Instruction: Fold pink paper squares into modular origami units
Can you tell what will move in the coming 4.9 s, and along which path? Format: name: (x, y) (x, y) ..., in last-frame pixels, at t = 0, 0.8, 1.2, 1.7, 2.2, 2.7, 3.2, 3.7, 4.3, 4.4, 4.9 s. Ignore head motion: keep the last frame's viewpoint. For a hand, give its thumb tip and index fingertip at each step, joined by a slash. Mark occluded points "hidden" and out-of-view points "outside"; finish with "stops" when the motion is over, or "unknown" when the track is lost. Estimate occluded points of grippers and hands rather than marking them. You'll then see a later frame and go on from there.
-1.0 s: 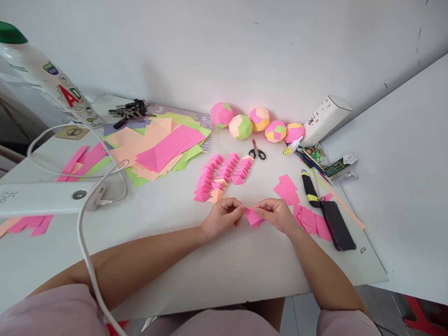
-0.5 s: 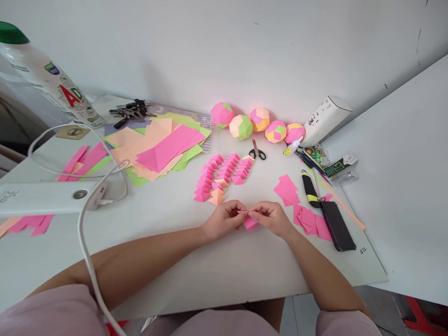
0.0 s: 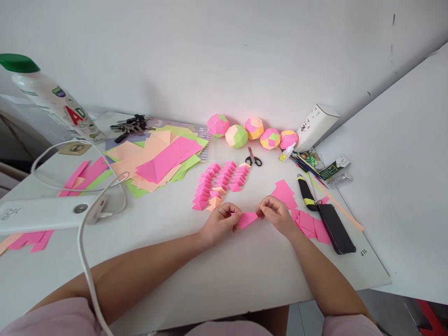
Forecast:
left hand: (242, 214)/(239, 218) (241, 208)/(238, 205) (240, 211)/(234, 210) (242, 218)/(247, 209) (243, 218)/(247, 210) (245, 221)/(251, 219) (246, 221)/(251, 221) (246, 222)/(249, 225) (245, 217)/(243, 223) stops
right hand: (260, 209)/(260, 212) (252, 212)/(246, 210) (249, 217)/(247, 204) (247, 220)/(247, 218) (250, 216)/(252, 218) (251, 218)/(255, 213) (250, 217)/(251, 215) (251, 217)/(253, 216) (256, 211)/(253, 209) (250, 216)/(248, 212) (249, 217)/(246, 219)

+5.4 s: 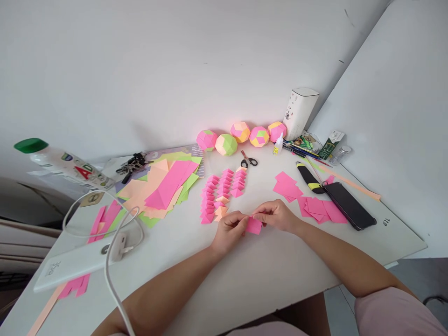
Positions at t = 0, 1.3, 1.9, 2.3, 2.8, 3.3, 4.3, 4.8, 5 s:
pink paper square: (254, 224) (251, 222) (254, 225) (254, 222) (251, 215) (253, 219) (252, 214) stops
left hand: (249, 217)/(252, 225) (246, 217)/(244, 223) (248, 220)/(246, 225) (247, 216)/(244, 219) (247, 214)/(244, 212) (247, 214)/(245, 210) (248, 212)/(251, 220) (248, 217)/(244, 208) (247, 216)/(244, 209)
right hand: (255, 216)/(253, 219) (263, 205)/(263, 207) (258, 219)/(261, 222) (258, 216)/(260, 218) (255, 210)/(258, 211) (254, 215)/(261, 218) (254, 218)/(253, 222) (252, 217)/(258, 220) (252, 220)/(255, 219)

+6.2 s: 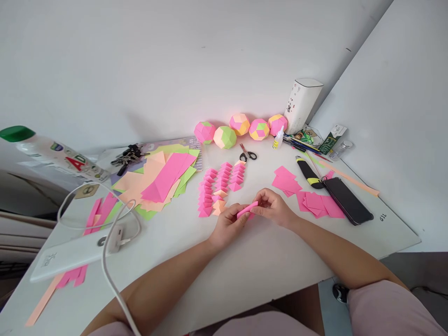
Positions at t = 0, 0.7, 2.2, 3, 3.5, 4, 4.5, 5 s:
pink paper square: (248, 210) (248, 212) (248, 209) (249, 213) (249, 215) (251, 213) (251, 213) (251, 219)
left hand: (250, 213)/(254, 210) (250, 214)/(254, 215) (247, 207)/(249, 214) (248, 209)/(251, 215) (249, 209)/(252, 218) (248, 209)/(247, 213) (244, 206)/(243, 212) (249, 213)/(248, 217)
right hand: (252, 211)/(256, 204) (253, 211)/(254, 209) (257, 201)/(258, 205) (253, 208)/(250, 207) (252, 209)/(250, 209) (253, 209)/(251, 210) (253, 206)/(252, 209) (250, 211)/(251, 215)

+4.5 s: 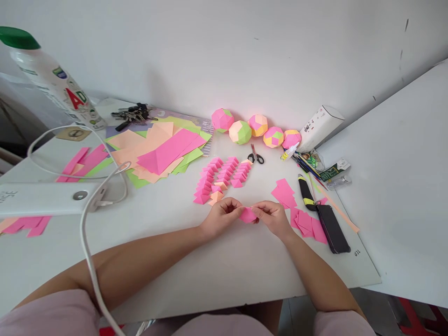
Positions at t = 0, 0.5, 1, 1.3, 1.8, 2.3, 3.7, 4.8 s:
left hand: (245, 207)/(241, 211) (247, 215)/(244, 218) (244, 212)/(240, 215) (246, 213)/(242, 216) (247, 211)/(242, 213) (247, 210)/(244, 215) (248, 215)/(253, 212) (249, 216)/(250, 222)
right hand: (253, 210)/(251, 212) (249, 213)/(247, 217) (258, 209)/(259, 213) (251, 214)/(251, 216) stops

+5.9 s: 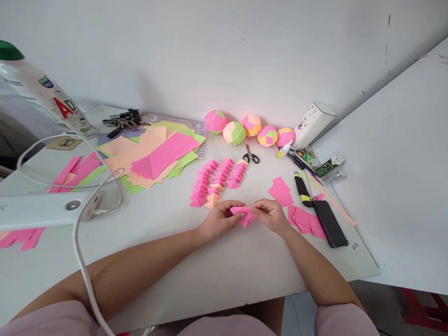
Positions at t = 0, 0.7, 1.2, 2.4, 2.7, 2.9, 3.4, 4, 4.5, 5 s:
pink paper square: (244, 215) (246, 216) (245, 219) (245, 224) (245, 224) (248, 221) (245, 222) (247, 215) (248, 212) (246, 215)
left hand: (245, 214)/(245, 209) (246, 211)/(244, 210) (244, 209)/(241, 215) (245, 214)/(242, 217) (244, 215)/(240, 218) (241, 213)/(237, 214) (246, 213)/(242, 218) (240, 206)/(236, 211) (241, 203)/(241, 199) (241, 205)/(240, 198)
right hand: (250, 209)/(251, 215) (247, 211)/(243, 211) (247, 213)/(244, 212) (246, 216)/(244, 216) (246, 216)/(243, 217) (250, 215)/(247, 215) (246, 214)/(246, 217) (254, 207)/(256, 210) (251, 208)/(246, 206) (253, 205)/(245, 203)

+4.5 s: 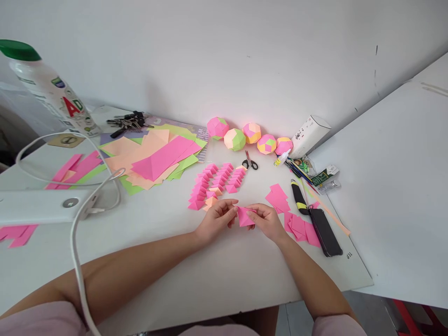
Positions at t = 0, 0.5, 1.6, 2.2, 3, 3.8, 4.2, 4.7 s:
pink paper square: (245, 217) (243, 220) (239, 220) (239, 221) (238, 219) (239, 224) (240, 224) (243, 226)
left hand: (238, 207)/(238, 203) (239, 209)/(238, 202) (242, 218)/(243, 209) (241, 218)/(243, 210) (241, 215)/(239, 210) (242, 217)/(239, 220) (242, 217)/(239, 221) (242, 219)/(233, 226)
right hand: (248, 212)/(243, 210) (250, 209)/(242, 207) (245, 218)/(242, 212) (245, 218)/(241, 213) (242, 222)/(237, 213) (242, 220)/(239, 221) (243, 220)/(239, 223) (246, 216)/(246, 222)

